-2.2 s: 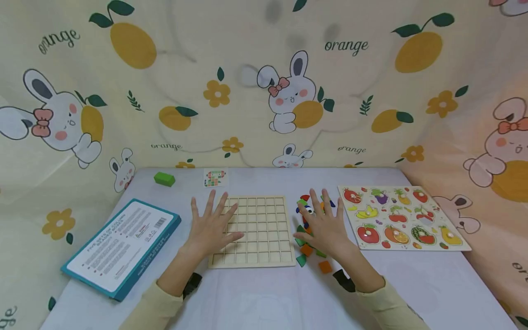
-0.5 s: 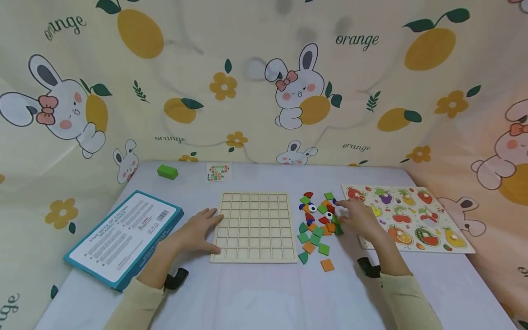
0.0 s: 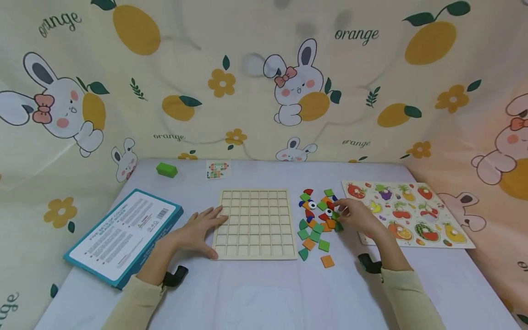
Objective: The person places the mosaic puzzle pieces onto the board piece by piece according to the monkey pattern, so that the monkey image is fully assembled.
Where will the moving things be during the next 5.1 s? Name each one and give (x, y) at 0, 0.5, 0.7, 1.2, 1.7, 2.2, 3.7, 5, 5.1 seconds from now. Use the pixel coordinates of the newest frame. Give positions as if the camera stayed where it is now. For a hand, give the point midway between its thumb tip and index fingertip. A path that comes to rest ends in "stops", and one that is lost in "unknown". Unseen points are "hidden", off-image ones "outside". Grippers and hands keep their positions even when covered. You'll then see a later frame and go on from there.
blue semicircle piece: (334, 198) (334, 198) (334, 198) (334, 198) (334, 198) (333, 199) (282, 210) stops
right hand: (338, 212) (336, 213) (335, 213) (344, 199) (339, 198) (338, 199) (287, 208) (292, 217) (300, 215)

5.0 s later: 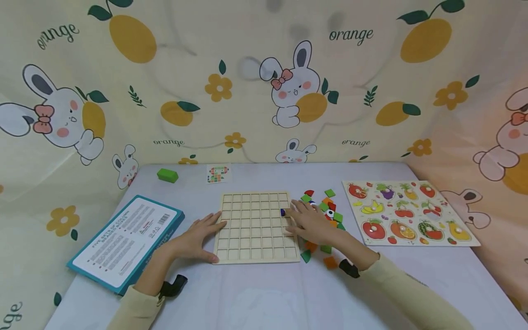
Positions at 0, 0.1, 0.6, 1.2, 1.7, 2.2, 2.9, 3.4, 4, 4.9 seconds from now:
orange square piece: hidden hidden (332, 225) (330, 223) (296, 208) (275, 210) stops
red quarter-circle piece: (332, 206) (332, 206) (332, 206) (332, 206) (332, 206) (332, 206) (332, 206) (332, 206) (331, 205) (315, 188)
right hand: (292, 219) (301, 216) (335, 223) (332, 222) (299, 207) (280, 209) (278, 210) (281, 206) (332, 198) (317, 190)

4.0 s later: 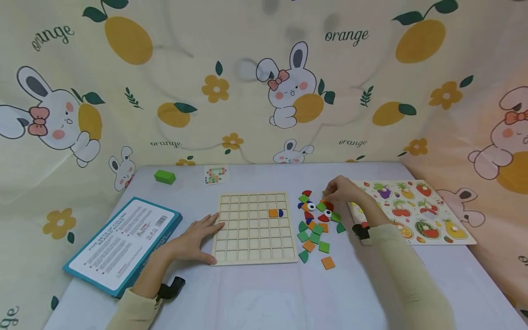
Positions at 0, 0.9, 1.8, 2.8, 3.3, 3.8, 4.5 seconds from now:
red quarter-circle piece: (328, 205) (313, 189) (273, 197) (272, 204) stops
right hand: (329, 198) (315, 190) (277, 194) (275, 202) (277, 203) (305, 210) (325, 218)

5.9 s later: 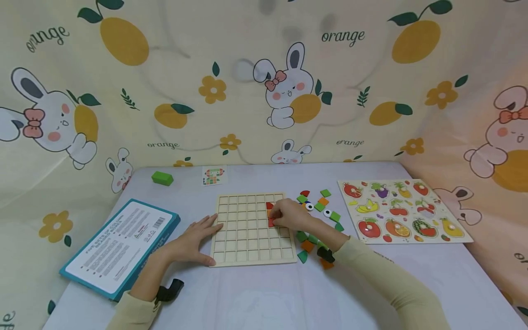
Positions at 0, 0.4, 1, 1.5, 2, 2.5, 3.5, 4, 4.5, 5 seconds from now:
teal-green square piece: hidden hidden hidden (315, 228) (310, 225) (271, 220) (262, 223) stops
right hand: (276, 221) (276, 221) (307, 228) (320, 228) (314, 223) (276, 217) (266, 222) (268, 219) (316, 203) (331, 213)

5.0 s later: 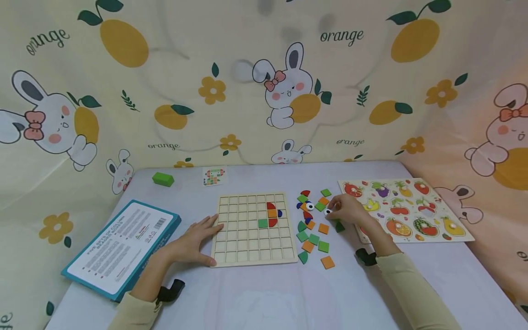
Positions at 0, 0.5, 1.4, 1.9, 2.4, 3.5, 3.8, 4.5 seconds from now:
round white eye piece: (328, 212) (317, 201) (263, 209) (262, 213) stops
green square piece: (323, 247) (323, 247) (323, 247) (323, 247) (323, 247) (323, 247) (323, 245) (306, 226)
right hand: (332, 213) (320, 202) (267, 210) (264, 212) (265, 214) (324, 235) (326, 246) (310, 225)

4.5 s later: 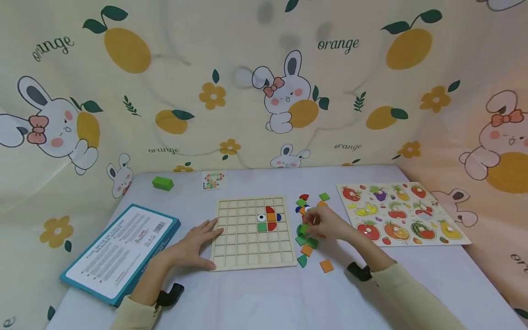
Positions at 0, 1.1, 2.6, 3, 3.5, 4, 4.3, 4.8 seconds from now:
green square piece: (304, 229) (261, 209) stops
green square piece: (335, 221) (335, 221) (335, 219) (334, 220) (331, 216) (280, 200) (255, 206) (252, 210)
right hand: (309, 228) (265, 207) (337, 216) (338, 219) (334, 214) (284, 198) (260, 202) (256, 207)

